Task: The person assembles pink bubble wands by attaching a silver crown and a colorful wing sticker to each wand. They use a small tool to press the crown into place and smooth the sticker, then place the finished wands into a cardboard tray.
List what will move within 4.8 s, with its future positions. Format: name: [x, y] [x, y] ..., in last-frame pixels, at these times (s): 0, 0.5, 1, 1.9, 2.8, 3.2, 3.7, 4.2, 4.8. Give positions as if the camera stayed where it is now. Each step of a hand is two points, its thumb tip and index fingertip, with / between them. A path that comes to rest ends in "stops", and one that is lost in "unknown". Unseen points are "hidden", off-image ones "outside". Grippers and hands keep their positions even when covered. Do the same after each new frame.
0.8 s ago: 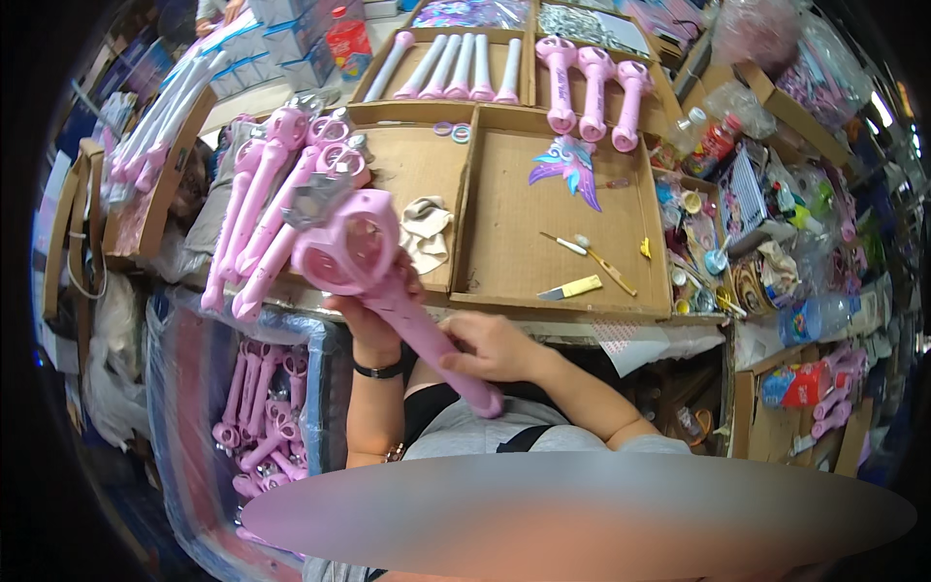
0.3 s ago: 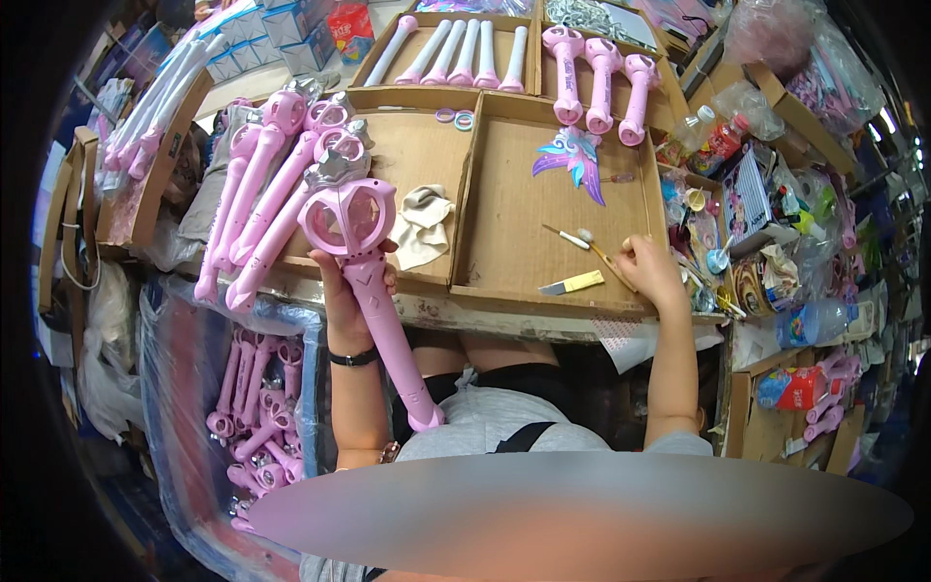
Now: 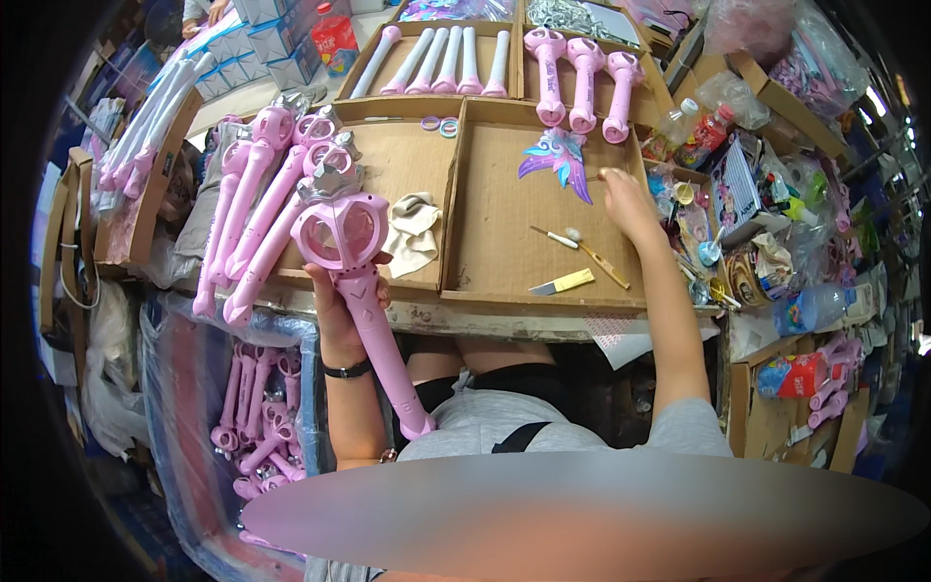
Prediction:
pink bubble wand with silver crown: [359, 291] [381, 293] [402, 291] [403, 262] [407, 300] [413, 312] [361, 287] [376, 290] [377, 283]
small screwdriver with cream handle: [604, 178] [596, 212] [455, 288] [477, 276] [496, 298] [490, 306] [448, 295] [407, 297] [430, 286]
left hand: [301, 266]/[366, 243] [325, 260]/[390, 235] [357, 253]/[409, 246] [439, 295]/[345, 233] [457, 344]/[334, 264] [455, 345]/[356, 265] [306, 253]/[366, 243] [324, 255]/[368, 234] [368, 266]/[323, 228]
right hand: [608, 189]/[608, 179] [596, 219]/[595, 206] [485, 284]/[489, 275] [493, 266]/[484, 280] [512, 316]/[512, 306] [516, 309]/[507, 316] [475, 304]/[480, 291] [434, 302]/[444, 290] [453, 279]/[452, 280]

